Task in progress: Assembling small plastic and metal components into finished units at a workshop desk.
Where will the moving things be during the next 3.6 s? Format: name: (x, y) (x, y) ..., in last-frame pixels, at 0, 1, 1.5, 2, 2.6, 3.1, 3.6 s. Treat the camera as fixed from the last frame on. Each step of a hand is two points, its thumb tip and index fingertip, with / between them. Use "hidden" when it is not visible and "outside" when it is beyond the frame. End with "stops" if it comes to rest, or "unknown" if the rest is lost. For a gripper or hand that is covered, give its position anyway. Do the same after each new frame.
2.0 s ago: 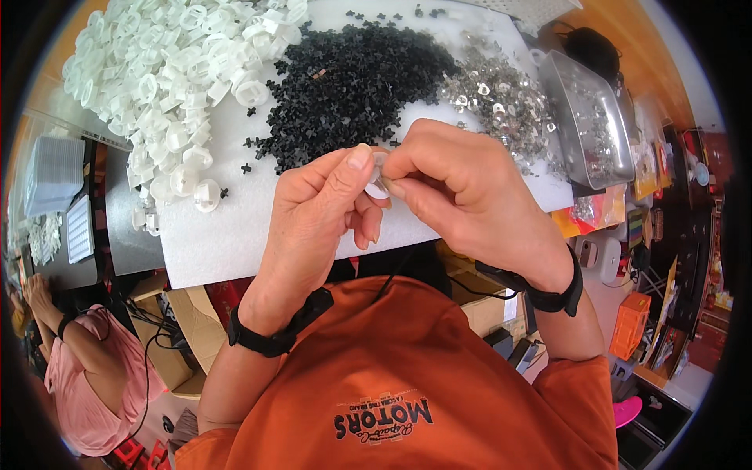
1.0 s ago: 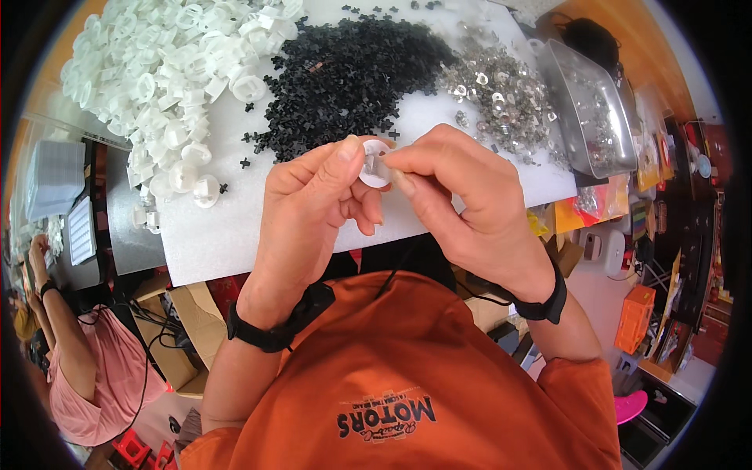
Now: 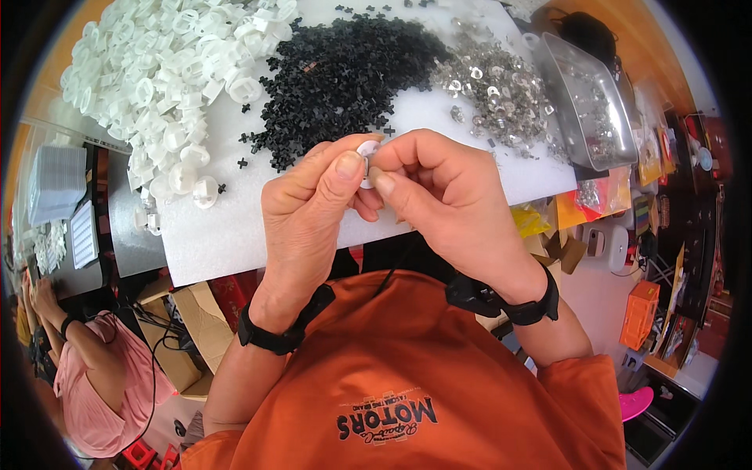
white round plastic housing: (368, 161) (364, 166) (367, 164) (299, 159) (330, 159) (340, 172) (345, 171)
left hand: (353, 157)/(376, 142) (340, 159)/(373, 142) (344, 157)/(368, 139) (252, 148)/(306, 133) (283, 141)/(344, 135) (295, 136)/(349, 176) (302, 130)/(348, 183)
right hand: (385, 177)/(387, 183) (377, 182)/(384, 185) (420, 143)/(413, 138) (431, 131)/(416, 120) (407, 132)/(405, 128) (356, 150)/(357, 154) (345, 153)/(351, 153)

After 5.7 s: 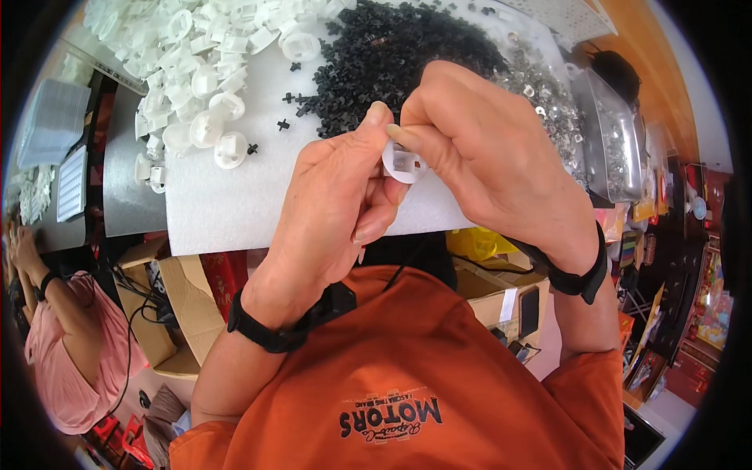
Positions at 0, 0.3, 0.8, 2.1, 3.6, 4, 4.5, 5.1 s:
white round plastic housing: (404, 160) (401, 165) (411, 170) (419, 177) (418, 174) (419, 169) (417, 164) (423, 164)
left hand: (369, 102)/(400, 176) (374, 101)/(406, 175) (380, 117)/(411, 177) (399, 122)/(418, 193) (398, 119)/(420, 180) (393, 117)/(411, 181) (390, 118)/(412, 179) (397, 126)/(421, 174)
right hand: (407, 136)/(433, 129) (403, 155)/(421, 142) (415, 138)/(430, 150) (421, 156)/(439, 157) (422, 150)/(441, 150) (424, 150)/(442, 149) stops

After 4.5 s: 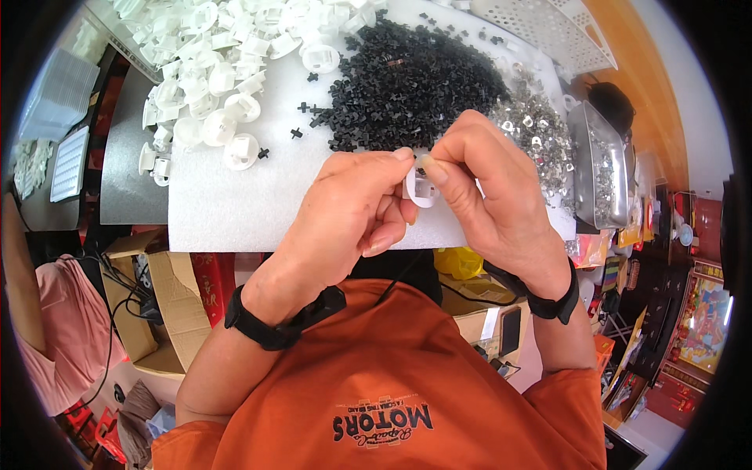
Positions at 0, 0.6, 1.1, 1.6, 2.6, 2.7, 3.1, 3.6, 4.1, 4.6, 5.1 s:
small black cross-shaped piece: (421, 172) hidden hidden hidden hidden hidden (439, 165) (432, 173) (430, 171) (419, 176) (415, 177)
left hand: (400, 139)/(416, 197) (406, 147)/(424, 194) (404, 153)/(424, 191) (407, 156)/(423, 197) (399, 149)/(417, 191) (402, 149)/(418, 193) (406, 156)/(422, 193) (403, 155)/(422, 196) (396, 150)/(421, 197) (394, 149)/(417, 196) (393, 144)/(408, 204)
right hand: (432, 166)/(449, 165) (432, 171)/(450, 168) (424, 162)/(442, 170) (422, 167)/(439, 174) (426, 176)/(434, 170) (430, 176)/(440, 170) (452, 156)/(441, 163) (443, 173)/(446, 171) (441, 173)/(450, 170) (436, 176)/(446, 172) (431, 177)/(435, 174)

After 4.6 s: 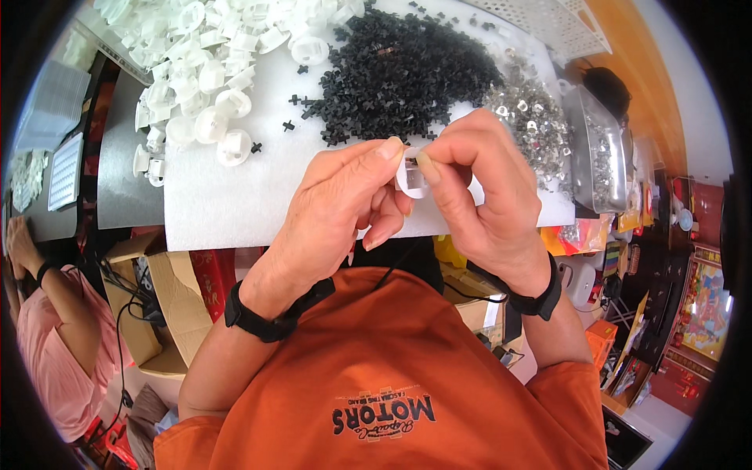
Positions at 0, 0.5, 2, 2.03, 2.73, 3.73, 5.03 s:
left hand: (386, 136)/(412, 182) (385, 131)/(403, 191) (382, 132)/(402, 193) (382, 131)/(402, 192) (386, 143)/(401, 193) (401, 163)/(425, 168) (400, 181)/(422, 173)
right hand: (431, 162)/(439, 157) (425, 163)/(429, 159) (412, 152)/(417, 152) (411, 152)/(417, 151) (411, 155)/(416, 159) (421, 175)/(429, 192) (432, 182)/(433, 198)

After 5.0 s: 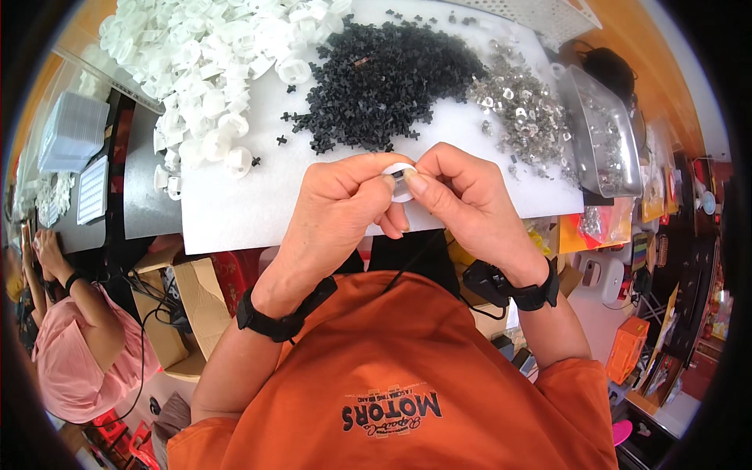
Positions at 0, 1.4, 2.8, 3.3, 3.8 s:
white round plastic housing: (399, 182) (518, 8) hidden hidden hidden
white round plastic housing: (294, 70) (294, 70) (395, 140) (409, 160) (397, 150)
left hand: (387, 181)/(410, 172) (397, 183)/(415, 171) (380, 163)/(386, 114) (392, 143)/(424, 142) (372, 140)/(409, 131)
right hand: (414, 178)/(421, 194) (534, 6)/(533, 26) (418, 132)/(425, 170) (431, 150)/(435, 191) (481, 132)/(476, 152)

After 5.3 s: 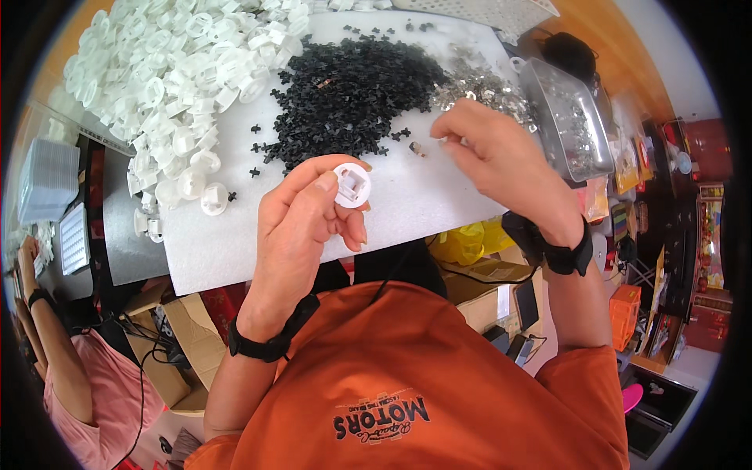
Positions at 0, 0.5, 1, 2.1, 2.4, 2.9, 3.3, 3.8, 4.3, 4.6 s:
white round plastic housing: (350, 184) (353, 184) (351, 185) (351, 184) (355, 193) (358, 198) (362, 196) (358, 189) (357, 190) (352, 191)
small metal clip: (417, 149) (427, 160) hidden (419, 168) (370, 186) (363, 199) (371, 195) (360, 185) hidden hidden
left hand: (325, 174)/(363, 170) (328, 173)/(365, 169) (328, 173)/(365, 170) (328, 172)/(365, 171) (331, 171)/(368, 182) (336, 166)/(372, 191) (337, 164)/(375, 191) (339, 166)/(371, 180) (343, 174)/(368, 175) (345, 178)/(365, 179)
right hand: (455, 140)/(446, 134) (450, 166)/(441, 156) (434, 177)/(442, 171) (434, 174)/(441, 169) (393, 196)/(401, 186) (394, 215)/(382, 205) (398, 202)/(396, 199) (376, 195)/(381, 197) (374, 200)/(375, 210) (368, 201)/(369, 210)

